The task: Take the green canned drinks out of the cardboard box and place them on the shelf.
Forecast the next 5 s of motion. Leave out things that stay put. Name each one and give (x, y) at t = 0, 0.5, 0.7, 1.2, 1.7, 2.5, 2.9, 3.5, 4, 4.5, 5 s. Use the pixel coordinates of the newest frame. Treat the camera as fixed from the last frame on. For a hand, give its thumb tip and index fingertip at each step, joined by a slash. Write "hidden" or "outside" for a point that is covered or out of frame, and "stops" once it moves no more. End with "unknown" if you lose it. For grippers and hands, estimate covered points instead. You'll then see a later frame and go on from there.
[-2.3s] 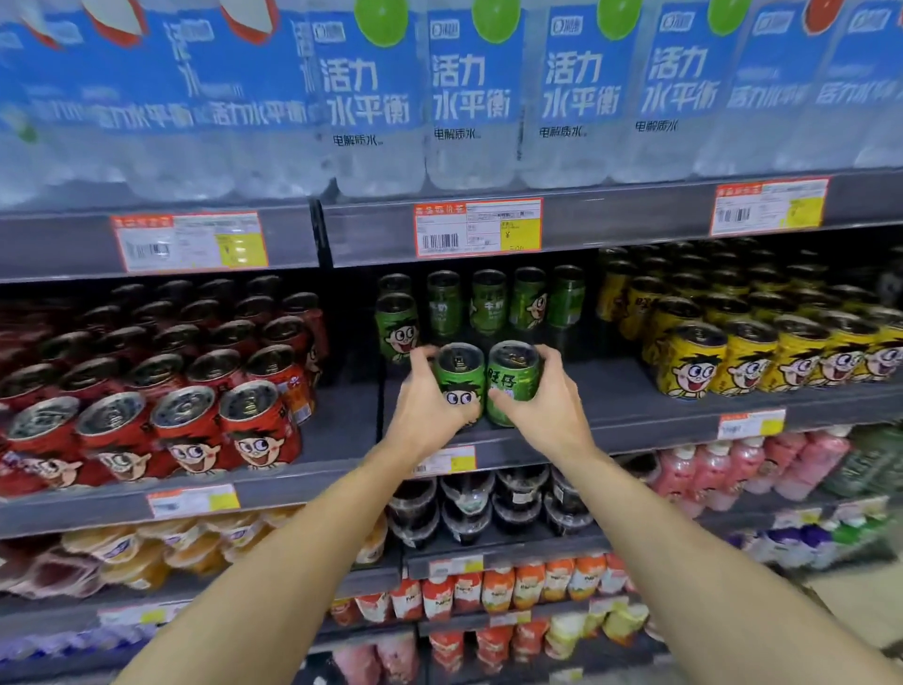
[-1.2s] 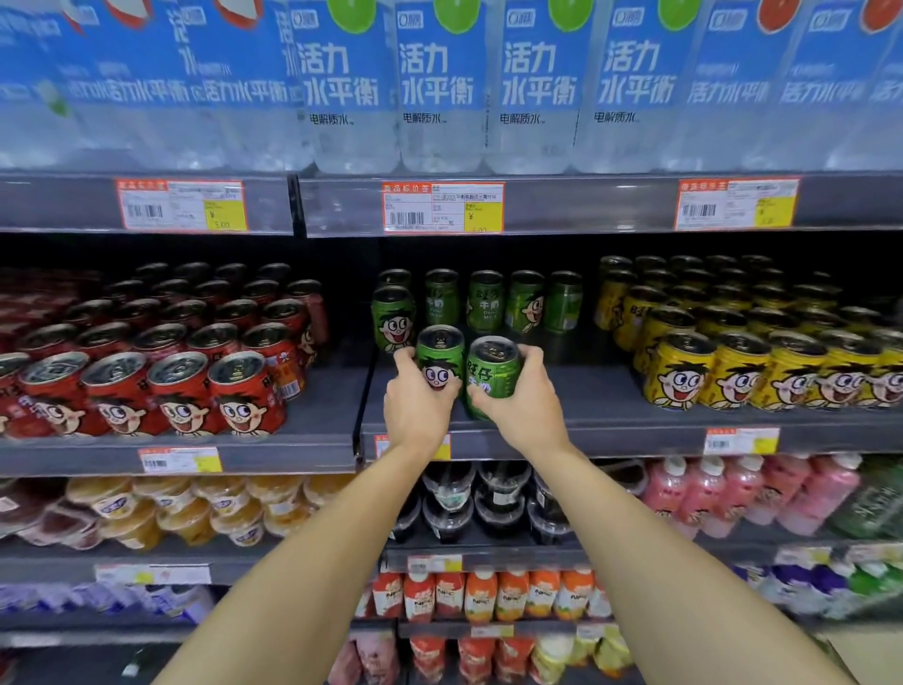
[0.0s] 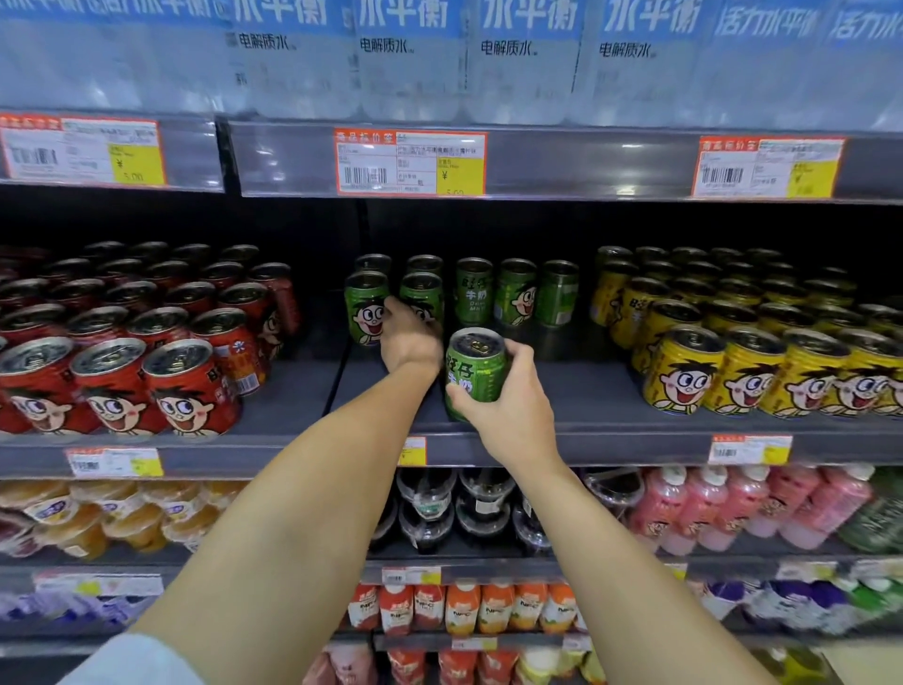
green drink can: (477, 371) (476, 371) (475, 371) (475, 371) (475, 370) (477, 320) (473, 307) stops
left hand: (431, 320)/(399, 310) (441, 324)/(402, 313) (447, 350)/(420, 348) (410, 392)/(397, 395) (407, 400)/(398, 400) (407, 405)/(396, 414) (408, 398)/(395, 407) (405, 398)/(393, 408) (410, 396)/(397, 402) (445, 451)/(408, 402) (529, 575)/(489, 514)
right hand: (448, 384)/(495, 346) (448, 384)/(495, 348) (448, 386)/(495, 348) (448, 386)/(498, 348) (449, 379)/(510, 344) (457, 331)/(501, 308) (458, 317)/(497, 295) (449, 317)/(499, 295) (451, 394)/(483, 388) (463, 428)/(498, 403) (568, 586)/(634, 530)

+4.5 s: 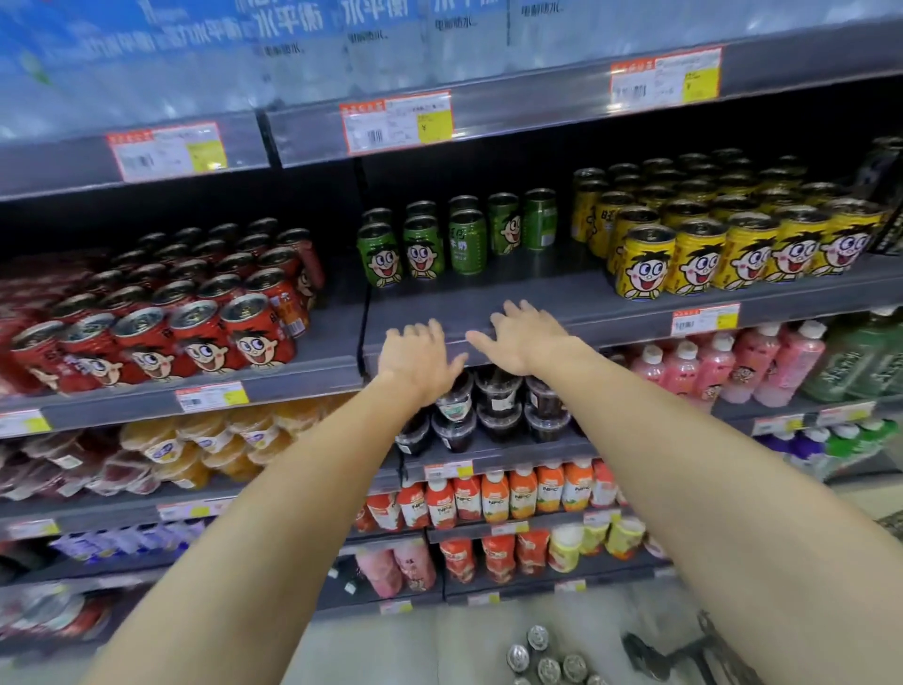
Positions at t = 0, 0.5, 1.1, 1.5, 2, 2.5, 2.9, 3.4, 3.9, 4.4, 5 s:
left hand: (459, 353)/(425, 323) (526, 412)/(495, 383) (763, 674)/(709, 593) outside outside outside outside outside outside outside outside
right hand: (470, 333)/(497, 314) (553, 413)/(601, 376) outside/(862, 649) outside outside outside outside outside outside outside outside

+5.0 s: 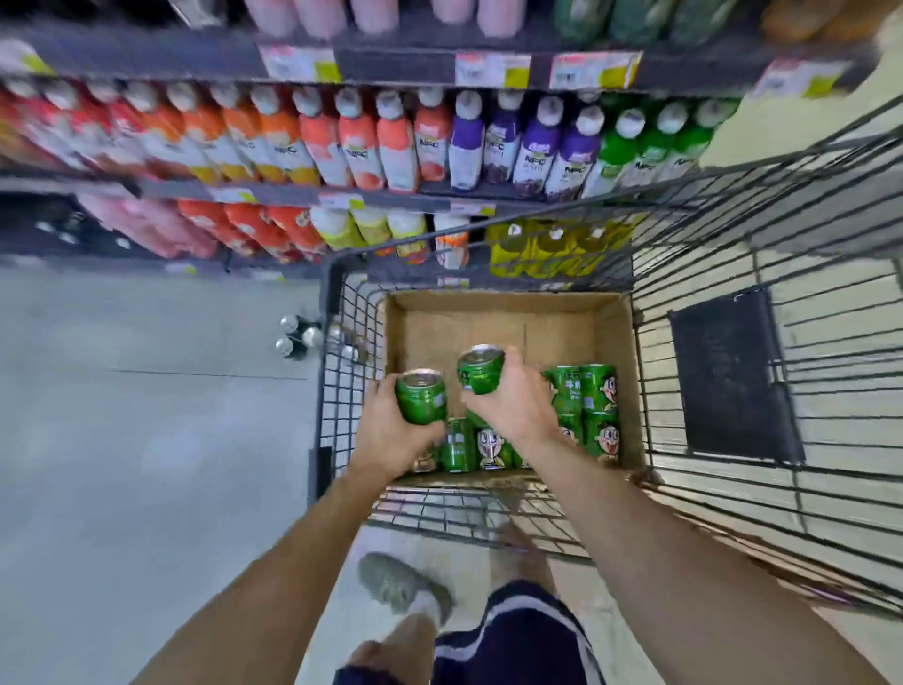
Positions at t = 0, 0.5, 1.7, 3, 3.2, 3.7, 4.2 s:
green drink can: (420, 400) outside outside outside outside outside outside
green drink can: (481, 374) (92, 420) outside outside outside outside outside
left hand: (445, 433)/(411, 386) (18, 530)/outside outside outside outside outside outside
right hand: (458, 393)/(496, 359) (49, 447)/(118, 349) outside unknown

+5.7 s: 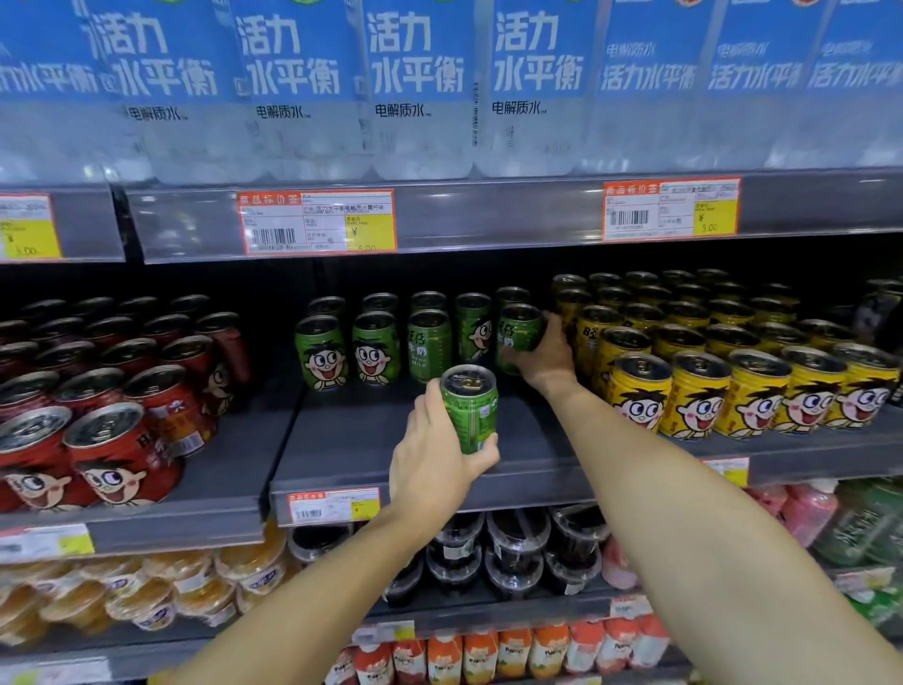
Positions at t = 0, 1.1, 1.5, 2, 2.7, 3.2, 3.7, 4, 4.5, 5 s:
green drink can: (470, 407) (466, 404) (467, 384) (474, 342) stops
left hand: (494, 431)/(436, 376) (494, 433)/(432, 385) (492, 415)/(446, 389) (490, 362)/(459, 350) (484, 372)/(470, 373) (468, 434)/(456, 449) (482, 495)/(457, 452) (447, 612)/(444, 538) outside outside
right hand: (500, 352)/(539, 319) (505, 434)/(532, 418) (508, 434)/(531, 416) (512, 432)/(531, 425) (511, 434)/(531, 423) (516, 438)/(532, 423) (500, 490)/(521, 446) (478, 642)/(512, 609) outside outside

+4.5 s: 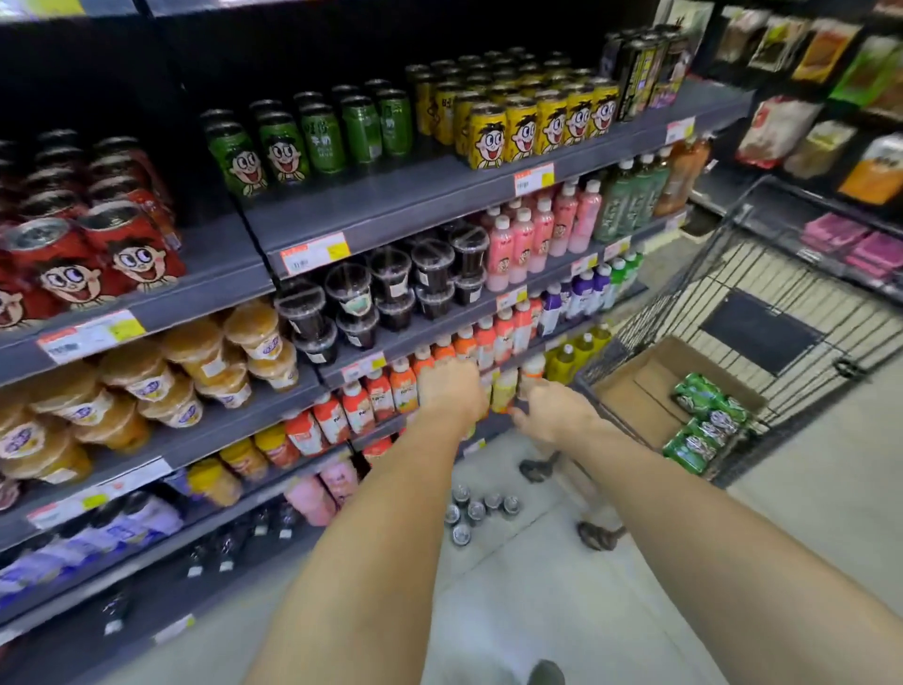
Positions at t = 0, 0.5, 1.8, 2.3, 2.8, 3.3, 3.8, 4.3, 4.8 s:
green drink can: hidden hidden hidden (687, 393) (687, 393) (682, 395) (673, 389) (689, 400) (708, 438)
left hand: (470, 384)/(463, 384) (610, 408)/(594, 402) (813, 359)/(796, 361) (752, 371)/(737, 378) (708, 384)/(694, 393) (690, 386)/(680, 402) (676, 381)/(665, 395) (696, 387)/(669, 401) (720, 418)/(680, 430)
right hand: (514, 408)/(524, 396) (659, 435)/(676, 438) (856, 359)/(854, 362) (765, 374)/(768, 378) (709, 383)/(704, 375) (692, 394)/(688, 380) (692, 390)/(690, 379) (704, 379)/(694, 359) (727, 396)/(696, 351)

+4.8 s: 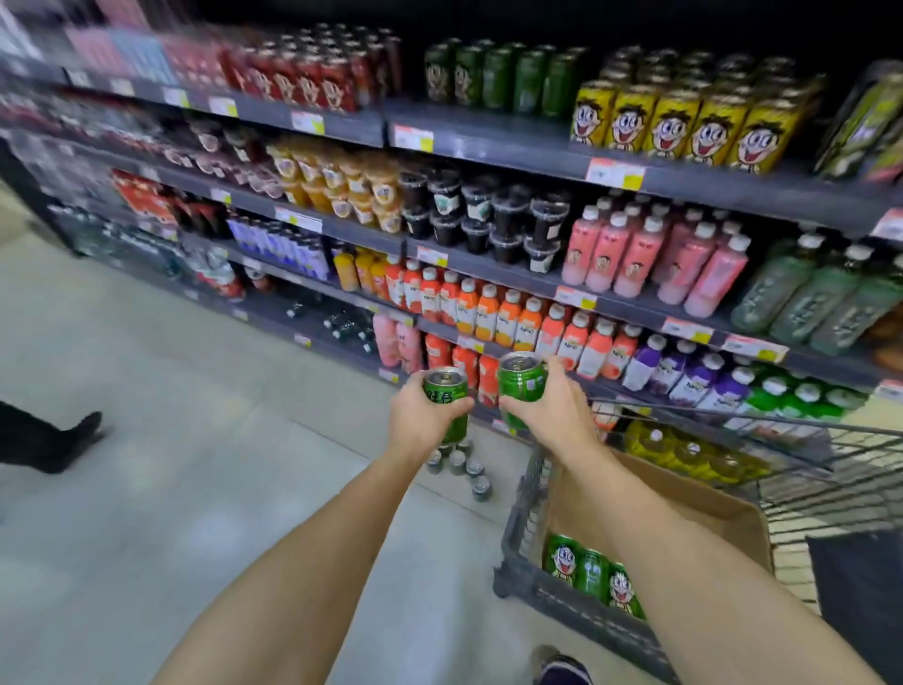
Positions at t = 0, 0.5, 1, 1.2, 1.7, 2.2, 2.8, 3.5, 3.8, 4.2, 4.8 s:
green drink can: (446, 400) (377, 272) (368, 171) (363, 154) (351, 107) (380, 85) (400, 84) (406, 90) (410, 87) (420, 78) (428, 76)
green drink can: (522, 387) (449, 255) (437, 174) (428, 160) (405, 123) (430, 93) (435, 95) stops
left hand: (474, 404)/(445, 383) (404, 271)/(380, 254) (390, 166)/(367, 152) (382, 151)/(361, 135) (365, 109)/(356, 93) (393, 79)/(384, 66) (413, 76)/(401, 67) (412, 104)/(396, 78) (415, 101)/(401, 77) (426, 92)/(412, 72) (431, 92)/(420, 71)
right hand: (497, 398)/(532, 362) (424, 264)/(458, 229) (418, 179)/(451, 149) (408, 164)/(441, 137) (382, 122)/(419, 99) (406, 89)/(449, 68) (414, 90)/(454, 72) (418, 102)/(450, 78) stops

